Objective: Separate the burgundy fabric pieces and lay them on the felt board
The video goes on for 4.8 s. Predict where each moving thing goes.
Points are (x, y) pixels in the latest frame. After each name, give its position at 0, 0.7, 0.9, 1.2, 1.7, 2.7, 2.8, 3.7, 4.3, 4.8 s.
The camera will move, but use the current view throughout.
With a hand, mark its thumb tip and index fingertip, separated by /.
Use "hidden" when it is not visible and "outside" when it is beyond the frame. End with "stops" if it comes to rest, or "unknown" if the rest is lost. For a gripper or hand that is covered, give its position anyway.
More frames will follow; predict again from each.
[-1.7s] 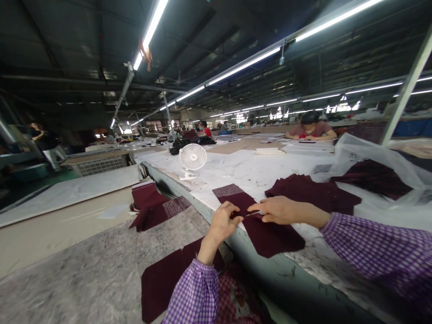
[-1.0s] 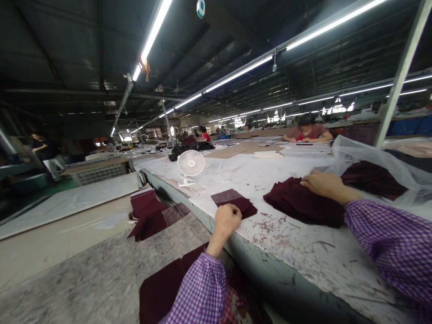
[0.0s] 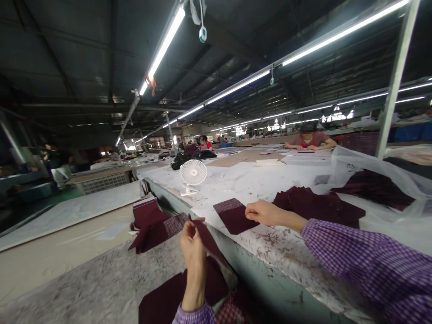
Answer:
burgundy fabric piece: (207, 238) (261, 241) (267, 250) (278, 258) (279, 258) (278, 257) (278, 257) (275, 257) (273, 258) (273, 261)
left hand: (203, 224)/(204, 224) (254, 245)/(260, 254) (237, 221)/(242, 221) (263, 226)/(265, 225) (266, 230)/(271, 230) (262, 230)/(268, 234) (263, 230)/(267, 234) (251, 232)/(253, 236) (236, 233)/(240, 232) (233, 229)/(237, 231)
right hand: (249, 218)/(249, 220) (255, 235)/(251, 227) (265, 239)/(258, 229) (276, 239)/(276, 234) (279, 225)/(277, 231) stops

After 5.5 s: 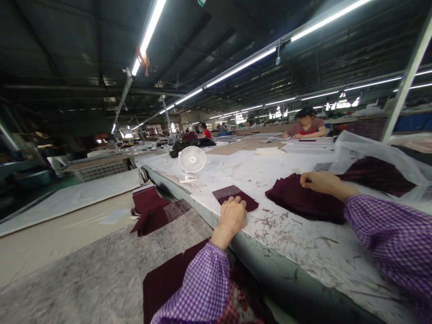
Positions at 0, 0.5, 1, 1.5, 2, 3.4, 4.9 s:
burgundy fabric piece: (235, 196) (235, 198) (226, 198) (191, 217) (231, 202) (273, 238) (267, 237)
left hand: (245, 211)/(245, 210) (233, 205)/(238, 207) (213, 196)/(213, 197) (183, 204)/(184, 206) (226, 214)/(231, 213) (258, 213)/(266, 213) (245, 216)/(249, 222)
right hand: (303, 183)/(303, 184) (298, 183)/(287, 180) (240, 204)/(238, 202) (236, 204)/(242, 215) (241, 191)/(228, 208) (272, 207)/(272, 213) (274, 214)/(263, 220)

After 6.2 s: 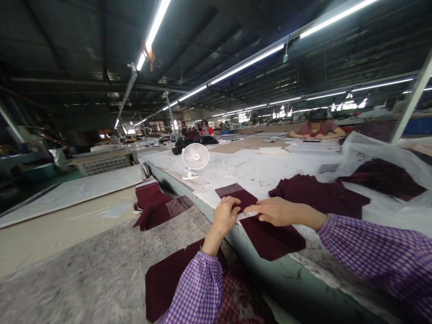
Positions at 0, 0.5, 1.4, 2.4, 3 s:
burgundy fabric piece: (272, 237) (311, 195) hidden hidden hidden
burgundy fabric piece: (236, 194) (236, 194) (237, 195) (192, 206) (272, 238)
left hand: (237, 208)/(241, 205) (247, 208)/(249, 207) (236, 203)/(241, 202) (194, 206)/(193, 208) (253, 210)/(254, 207)
right hand: (261, 218)/(246, 213) (307, 187)/(307, 187) (246, 194)/(250, 197) (240, 195)/(235, 200) (274, 220)/(261, 207)

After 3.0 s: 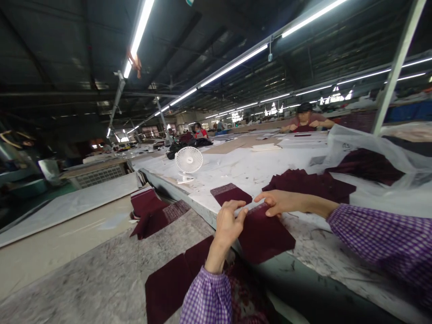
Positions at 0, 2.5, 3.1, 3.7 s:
left hand: (246, 208)/(248, 205) (247, 212)/(252, 214) (243, 213)/(248, 216) (235, 215)/(240, 218)

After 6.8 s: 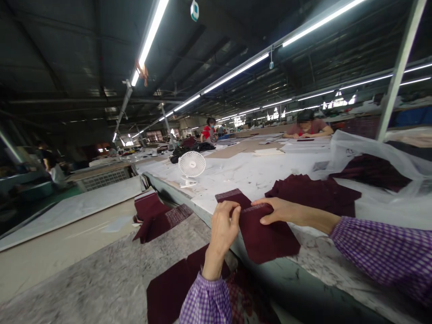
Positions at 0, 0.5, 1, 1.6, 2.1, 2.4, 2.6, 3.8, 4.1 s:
left hand: (240, 208)/(243, 209) (255, 209)/(257, 212) (258, 217)/(262, 215) (258, 216)/(262, 215) (259, 216)/(261, 220) (257, 218)/(258, 217) (248, 221)/(253, 221) (236, 226)/(241, 231) (226, 223)/(230, 225)
right hand: (261, 224)/(249, 208) (267, 220)/(258, 211) (271, 207)/(266, 209) (266, 210)/(268, 214) (271, 207)/(264, 210) (264, 212)/(260, 218) (265, 212)/(261, 219) (268, 215)/(246, 227) (261, 217)/(239, 229)

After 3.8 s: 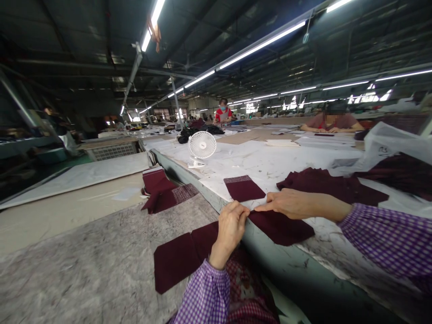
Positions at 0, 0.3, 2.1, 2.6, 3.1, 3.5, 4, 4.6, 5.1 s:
burgundy fabric piece: (244, 188) (244, 188) (199, 200) (233, 184) (267, 225) (279, 226) stops
left hand: (246, 211)/(251, 215) (235, 206)/(239, 209) (195, 192)/(195, 195) (218, 192)/(223, 190) (236, 191)/(238, 191) (267, 201)/(269, 200) (269, 203)/(275, 204) (271, 203)/(275, 207) (260, 205)/(264, 206)
right hand: (281, 204)/(256, 212) (273, 205)/(248, 214) (243, 198)/(246, 208) (247, 175)/(231, 184) (269, 209)/(258, 191) (280, 208)/(270, 192) (282, 198)/(282, 205) (291, 200)/(282, 204) (281, 202)/(275, 209)

